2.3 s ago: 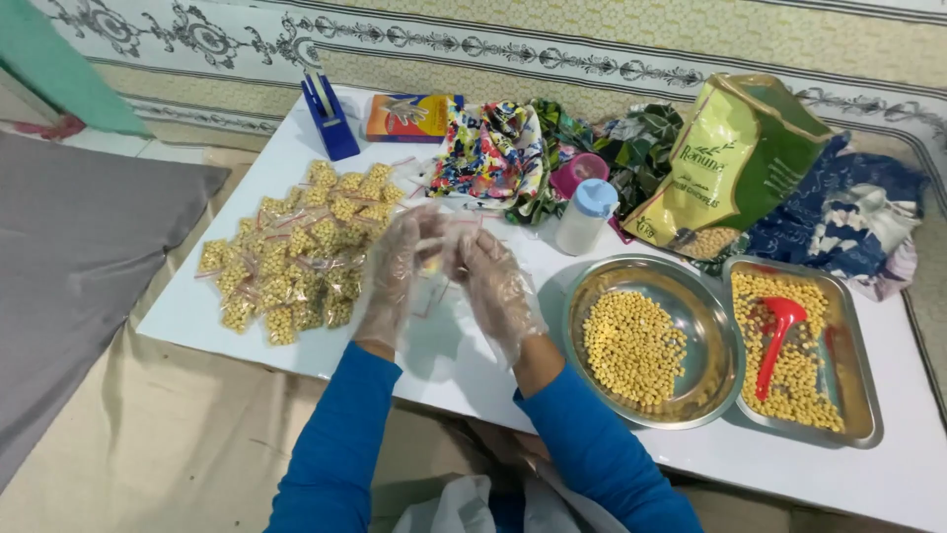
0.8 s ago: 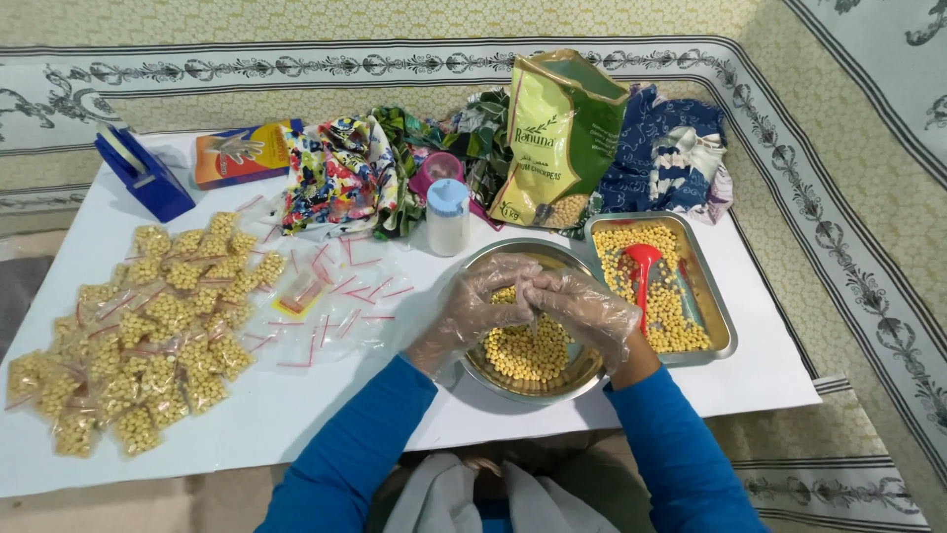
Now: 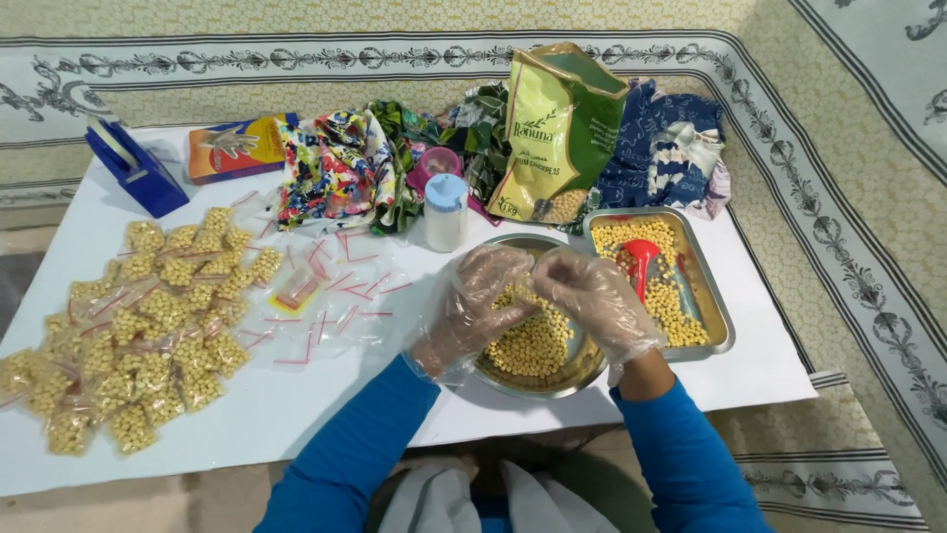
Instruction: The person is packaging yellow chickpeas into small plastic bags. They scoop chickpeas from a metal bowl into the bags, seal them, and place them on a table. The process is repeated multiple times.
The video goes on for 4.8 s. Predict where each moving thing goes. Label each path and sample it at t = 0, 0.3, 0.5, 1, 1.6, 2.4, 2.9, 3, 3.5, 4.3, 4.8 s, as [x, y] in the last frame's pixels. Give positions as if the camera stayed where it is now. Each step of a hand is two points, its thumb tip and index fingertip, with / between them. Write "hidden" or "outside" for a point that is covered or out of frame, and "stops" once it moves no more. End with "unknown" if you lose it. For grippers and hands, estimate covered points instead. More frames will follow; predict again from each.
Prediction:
small clear zip bag: [518, 287] [516, 283] [508, 287] [512, 282] [519, 278] [513, 284] [497, 283] [497, 284] [498, 283] stops
left hand: [531, 285]/[532, 254] [521, 301]/[515, 260] [511, 273]/[508, 268] [537, 303]/[521, 250] [517, 296]/[526, 268] [519, 298]/[518, 282] [526, 286]/[515, 252] [526, 288]/[513, 250] [525, 291]/[517, 252] [520, 294]/[523, 281] [551, 287]/[531, 264]
right hand: [522, 284]/[529, 280] [511, 287]/[524, 274] [513, 284]/[526, 269] [530, 280]/[539, 268] [503, 292]/[511, 280] [508, 286]/[514, 272] [525, 288]/[529, 272] [501, 316]/[513, 284] [515, 329]/[524, 304] [538, 282]/[529, 282] [511, 277]/[500, 269]

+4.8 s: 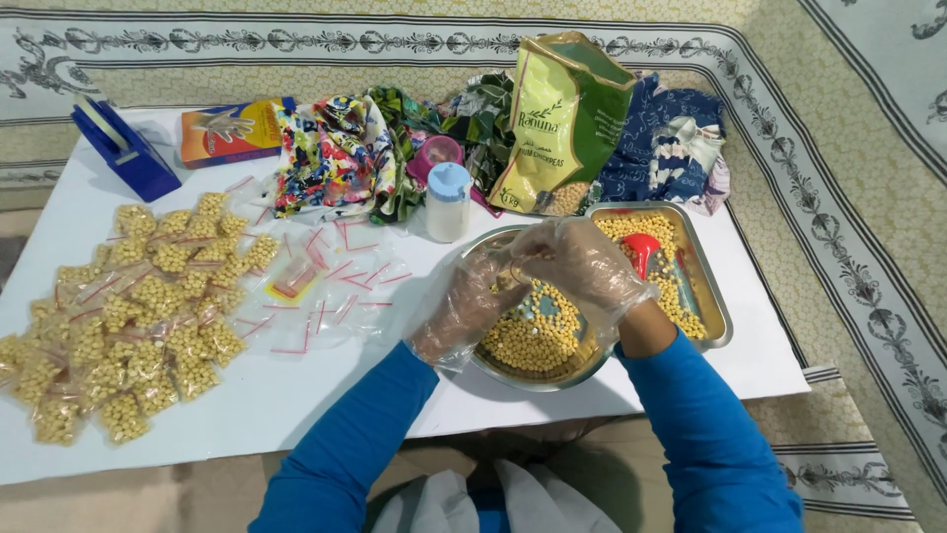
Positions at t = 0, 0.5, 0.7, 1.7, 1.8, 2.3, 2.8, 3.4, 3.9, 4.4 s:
left hand: [555, 278]/[534, 255] [516, 254]/[519, 239] [497, 238]/[517, 225] [527, 288]/[548, 261] [524, 281]/[540, 256] [515, 244]/[538, 231] [515, 276]/[550, 257] [526, 287]/[559, 255] [525, 267]/[550, 259] [512, 249]/[525, 257]
right hand: [517, 267]/[506, 259] [540, 294]/[535, 276] [534, 347]/[529, 307] [530, 263]/[518, 259] [528, 257]/[516, 250] [519, 343]/[526, 317] [538, 330]/[531, 320] [525, 271]/[509, 262] [526, 280]/[523, 271] [528, 266]/[528, 266]

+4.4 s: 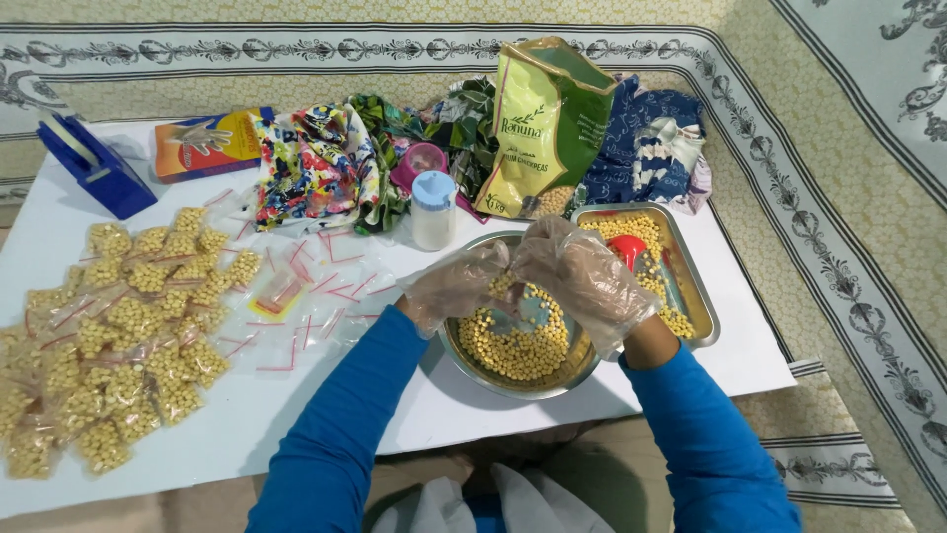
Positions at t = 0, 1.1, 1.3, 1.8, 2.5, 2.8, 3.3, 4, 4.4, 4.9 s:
small clear zip bag: [503, 284] [494, 273] [493, 266] [495, 264] [501, 268] [501, 267] [505, 261] [521, 258] [522, 272] [499, 258]
left hand: [499, 254]/[512, 262] [522, 243]/[488, 262] [533, 264]/[504, 253] [536, 262]/[503, 264] [536, 284]/[517, 273] [547, 283]/[531, 266] [559, 287]/[547, 261] [538, 267]/[547, 258] [559, 306]/[552, 278] [533, 260]/[527, 249]
right hand: [515, 271]/[516, 270] [513, 336]/[506, 327] [533, 328]/[523, 316] [542, 309]/[533, 301] [501, 260]/[495, 253] [501, 255]/[498, 246] [510, 254]/[506, 240] [539, 251]/[531, 244] [527, 285]/[518, 276] [539, 246]/[540, 237]

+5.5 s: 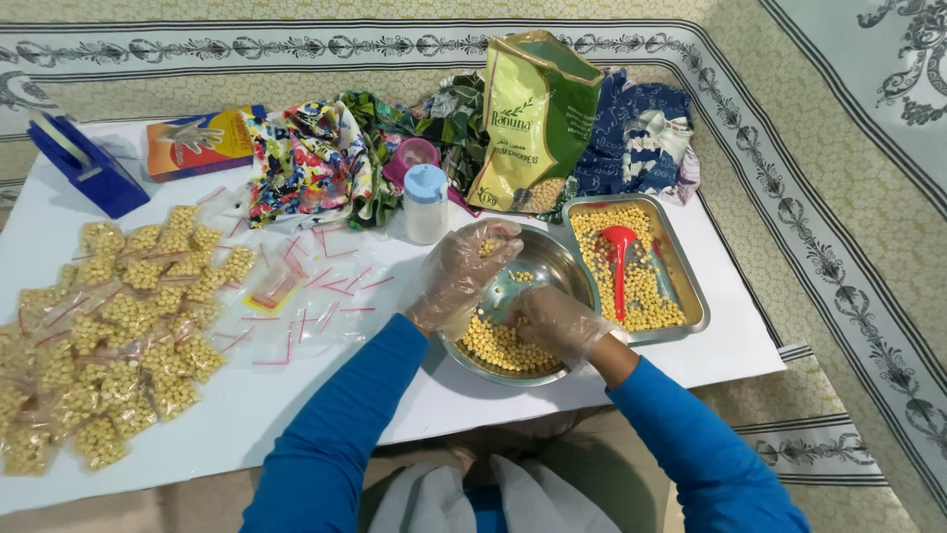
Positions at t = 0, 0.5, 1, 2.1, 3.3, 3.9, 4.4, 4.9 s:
small clear zip bag: [490, 246] [497, 252] [498, 253] [322, 327] outside hidden hidden hidden
left hand: [527, 244]/[520, 228] [532, 258]/[525, 244] [514, 261]/[516, 239] [301, 307]/[314, 314] outside outside [272, 274]/[270, 262] [276, 273]/[266, 276]
right hand: [516, 332]/[508, 329] [514, 242]/[508, 241] [509, 260]/[500, 252] [314, 299]/[325, 286] [19, 312]/[12, 303] [131, 245]/[114, 233] [293, 244]/[285, 233] [288, 257]/[285, 247]

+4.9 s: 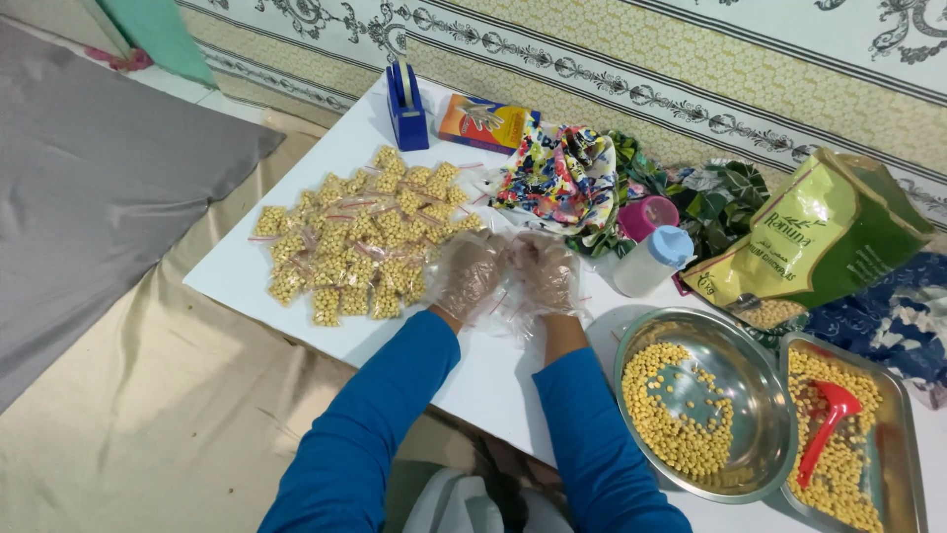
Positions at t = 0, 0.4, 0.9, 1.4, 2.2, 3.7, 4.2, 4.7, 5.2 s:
small clear zip bag: [511, 255] [505, 251] [504, 248] [557, 252] [780, 357] [759, 389] [752, 379] [751, 375] [736, 381]
left hand: [504, 259]/[494, 257] [510, 248]/[504, 247] [492, 221]/[493, 211] [571, 238]/[559, 208] [780, 380]/[781, 321] [787, 434]/[798, 359] [759, 401]/[770, 362] [755, 381]/[772, 344] [714, 400]/[714, 368]
right hand: [511, 249]/[511, 239] [514, 245]/[511, 239] [525, 252]/[524, 234] [660, 313]/[656, 298] [784, 370]/[774, 359] [770, 390]/[758, 363] [758, 388]/[768, 360] [760, 378]/[787, 360] [754, 385]/[775, 353]

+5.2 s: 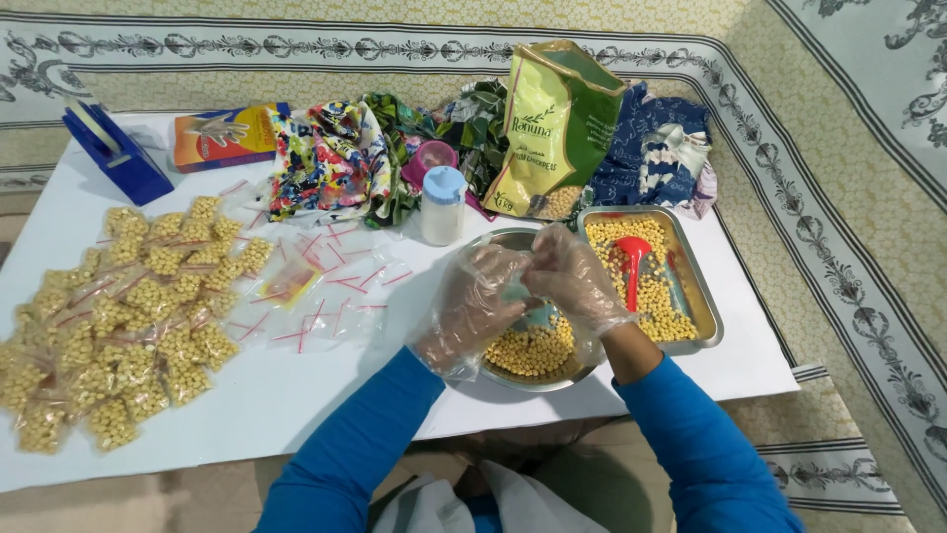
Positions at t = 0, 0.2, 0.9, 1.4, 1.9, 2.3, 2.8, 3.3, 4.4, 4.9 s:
small clear zip bag: [518, 284] [514, 286] [497, 272] [494, 274] [499, 276] [508, 280] [504, 284] [517, 288] [507, 290] [517, 294]
left hand: [517, 308]/[507, 280] [528, 296]/[521, 267] [519, 256]/[504, 234] [519, 262]/[507, 238] [530, 285]/[518, 243] [533, 291]/[525, 251] [547, 288]/[531, 255] [526, 284]/[532, 258] [530, 293]/[518, 285] [538, 291]/[511, 289]
right hand: [521, 283]/[525, 248] [510, 275]/[522, 247] [528, 272]/[525, 263] [502, 356]/[493, 324] [530, 360]/[524, 323] [551, 294]/[540, 287] [522, 271]/[514, 261] [516, 273]/[514, 265] [518, 347]/[521, 333] [544, 277]/[530, 272]

